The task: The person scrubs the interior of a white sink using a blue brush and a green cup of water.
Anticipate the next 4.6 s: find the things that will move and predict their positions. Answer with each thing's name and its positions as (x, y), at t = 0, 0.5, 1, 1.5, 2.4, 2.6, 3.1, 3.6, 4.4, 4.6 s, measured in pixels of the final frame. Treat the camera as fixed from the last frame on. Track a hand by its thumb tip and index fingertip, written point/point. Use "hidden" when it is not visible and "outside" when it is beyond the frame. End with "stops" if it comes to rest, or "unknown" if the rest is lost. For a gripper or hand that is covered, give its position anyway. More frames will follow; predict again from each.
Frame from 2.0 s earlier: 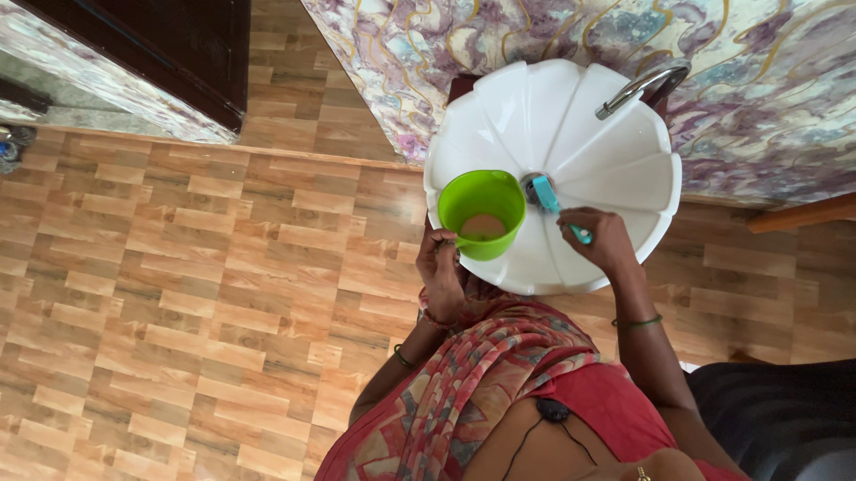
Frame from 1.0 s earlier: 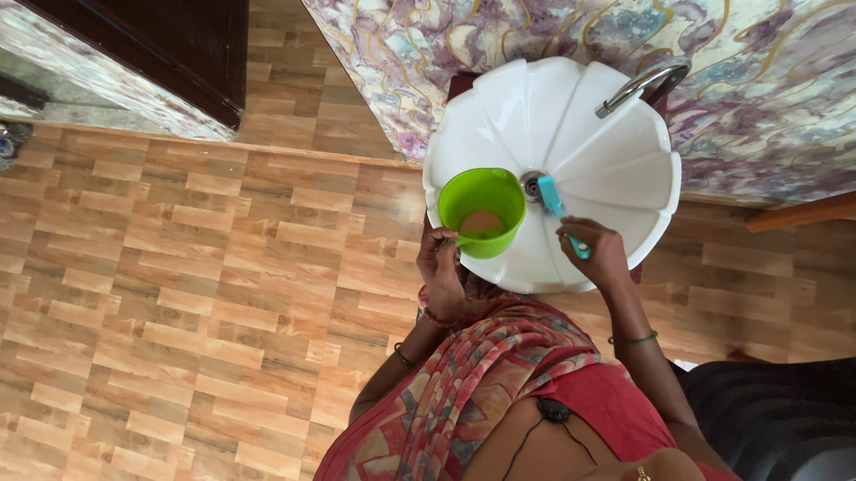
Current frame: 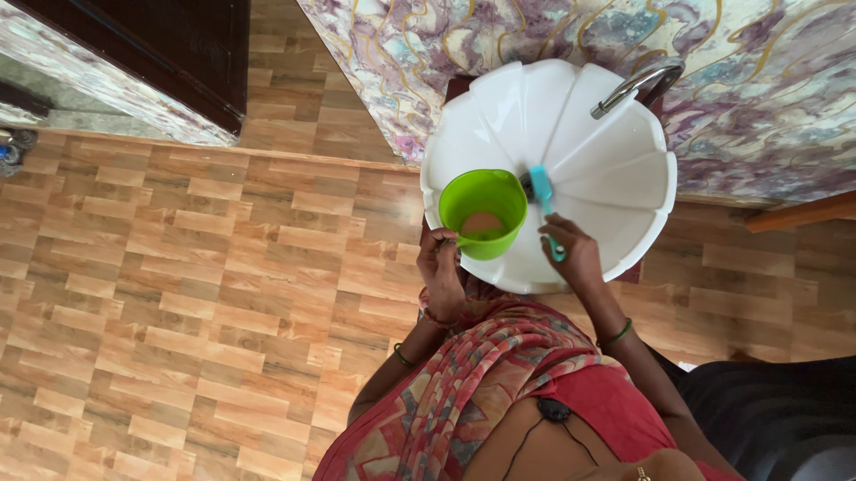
blue scrub brush: (548, 212) (541, 240) (552, 245) (566, 237) (543, 227) (561, 222) (548, 222) (542, 232) (549, 231) (550, 271)
right hand: (544, 240)/(541, 229) (541, 262)/(538, 251) (557, 268)/(554, 257) (570, 262)/(566, 251) (544, 260)/(541, 248) (560, 251)/(557, 240) (548, 254)/(545, 243) (542, 261)/(538, 248) (547, 258)/(547, 247) (553, 292)/(553, 279)

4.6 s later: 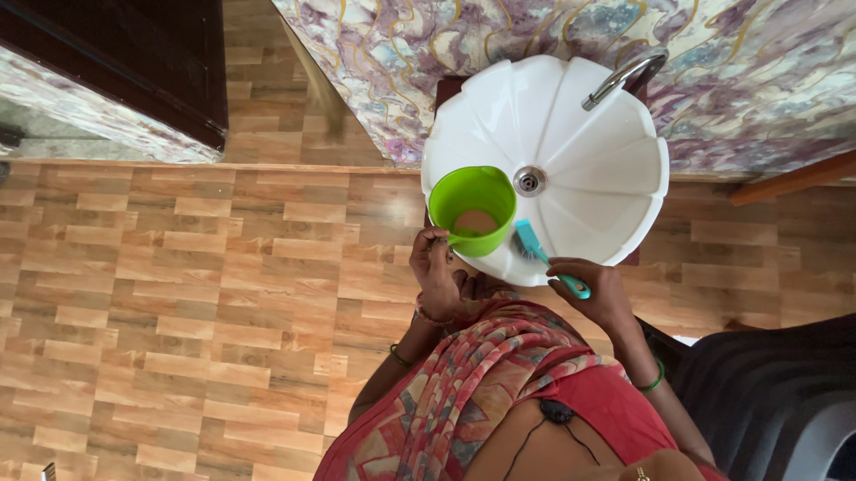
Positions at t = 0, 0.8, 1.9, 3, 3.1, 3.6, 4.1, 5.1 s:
green plastic mug: (472, 210) (469, 214) (470, 224) stops
blue scrub brush: (548, 261) (533, 263) (554, 269) (554, 246) (577, 259) (557, 233) (548, 235) (617, 205)
left hand: (443, 241)/(447, 235) (438, 243)/(440, 240) (437, 252)/(441, 248) stops
right hand: (554, 281)/(552, 268) (535, 289)/(531, 275) (556, 296)/(555, 283) (550, 276)/(551, 262) (573, 287)/(573, 273) (551, 259)/(551, 246) (545, 262)/(546, 250) (611, 236)/(606, 228)

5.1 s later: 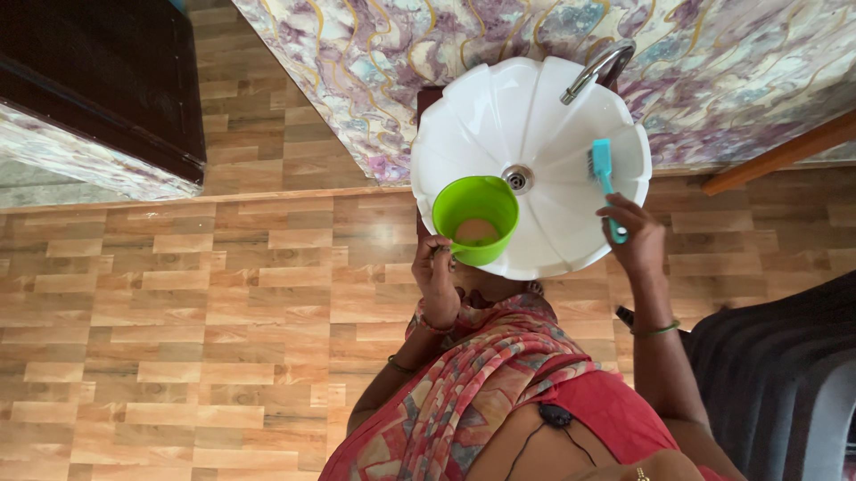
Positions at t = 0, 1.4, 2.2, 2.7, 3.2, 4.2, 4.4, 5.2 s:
green plastic mug: (475, 219) (474, 199) (471, 200) (470, 201) (461, 204) (462, 202) (459, 201) (453, 207)
blue scrub brush: (607, 190) (568, 184) (579, 150) (567, 135) (547, 135) (528, 177) (527, 154) (498, 134)
left hand: (444, 250)/(447, 245) (449, 234)/(450, 227) (447, 234)/(450, 229) (448, 236)/(450, 230) (439, 239)/(441, 233) (439, 238)/(441, 230) (439, 235)/(442, 231) (432, 242)/(435, 238)
right hand: (604, 220)/(599, 212) (583, 211)/(569, 203) (591, 174)/(585, 166) (581, 166)/(567, 162) (564, 166)/(548, 160) (543, 202)/(529, 197) (541, 176)/(525, 170) (512, 162)/(501, 159)

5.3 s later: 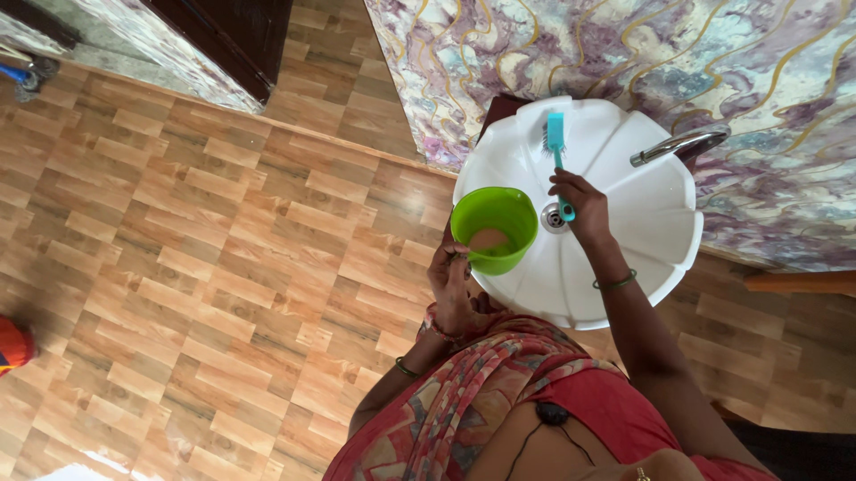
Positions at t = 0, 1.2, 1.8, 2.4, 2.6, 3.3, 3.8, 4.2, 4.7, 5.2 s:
green plastic mug: (494, 230) (494, 229) (495, 235) (499, 242) (499, 242) (510, 247) stops
blue scrub brush: (559, 166) (536, 276) (565, 284) (574, 301) (574, 296) (572, 277) (584, 299) (570, 271) (570, 265) (595, 293)
right hand: (562, 196)/(553, 192) (529, 269)/(524, 262) (567, 305)/(565, 298) (572, 320)/(574, 307) (571, 312)/(571, 299) (565, 296)/(565, 286) (581, 316)/(584, 305) (567, 290)/(566, 280) (566, 289)/(562, 278) (593, 310)/(591, 300)

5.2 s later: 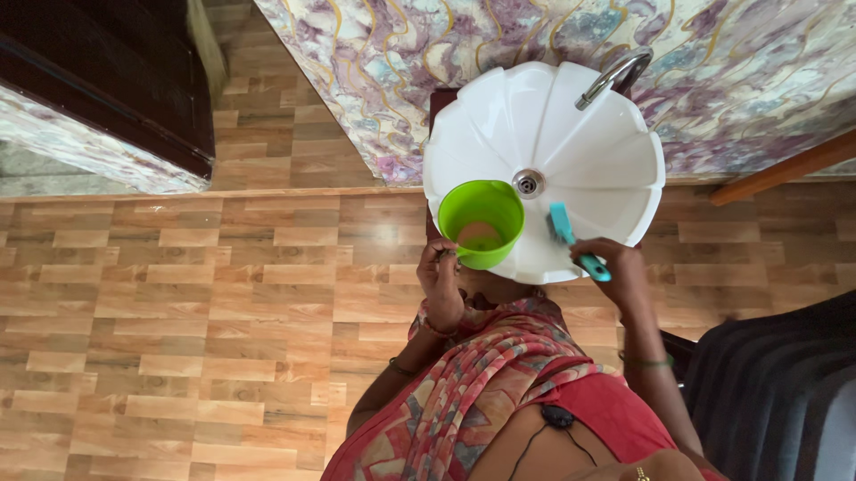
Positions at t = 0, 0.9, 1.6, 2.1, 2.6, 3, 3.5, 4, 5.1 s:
blue scrub brush: (575, 243) (558, 222) (578, 211) (554, 211) (552, 210) (585, 176) (573, 160) (555, 170) (551, 211)
right hand: (579, 260)/(574, 250) (561, 239)/(558, 234) (585, 238)/(571, 227) (559, 231)/(552, 227) (564, 233)/(552, 227) (590, 202)/(579, 198) (580, 183)/(568, 179) (567, 197)/(552, 188) (555, 229)/(551, 227)

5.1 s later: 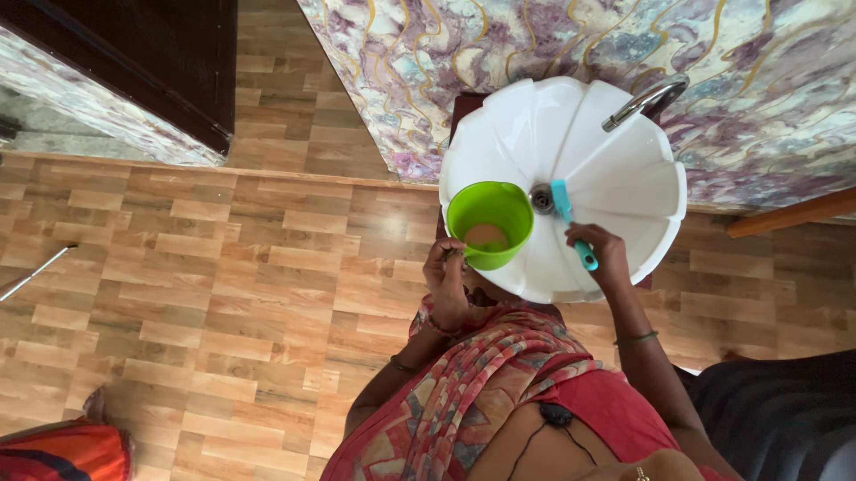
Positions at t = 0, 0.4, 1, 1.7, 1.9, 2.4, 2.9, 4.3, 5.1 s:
blue scrub brush: (571, 224) (567, 224) (576, 221) (556, 221) (564, 233) (559, 232) (557, 227) (571, 233) (553, 239)
right hand: (573, 243)/(569, 241) (572, 240)/(570, 237) (576, 239)/(575, 236) (562, 238)/(558, 235) (570, 249)/(566, 245) (564, 250)/(561, 248) (560, 243)/(557, 240) (572, 250)/(570, 246) (547, 258)/(544, 249)

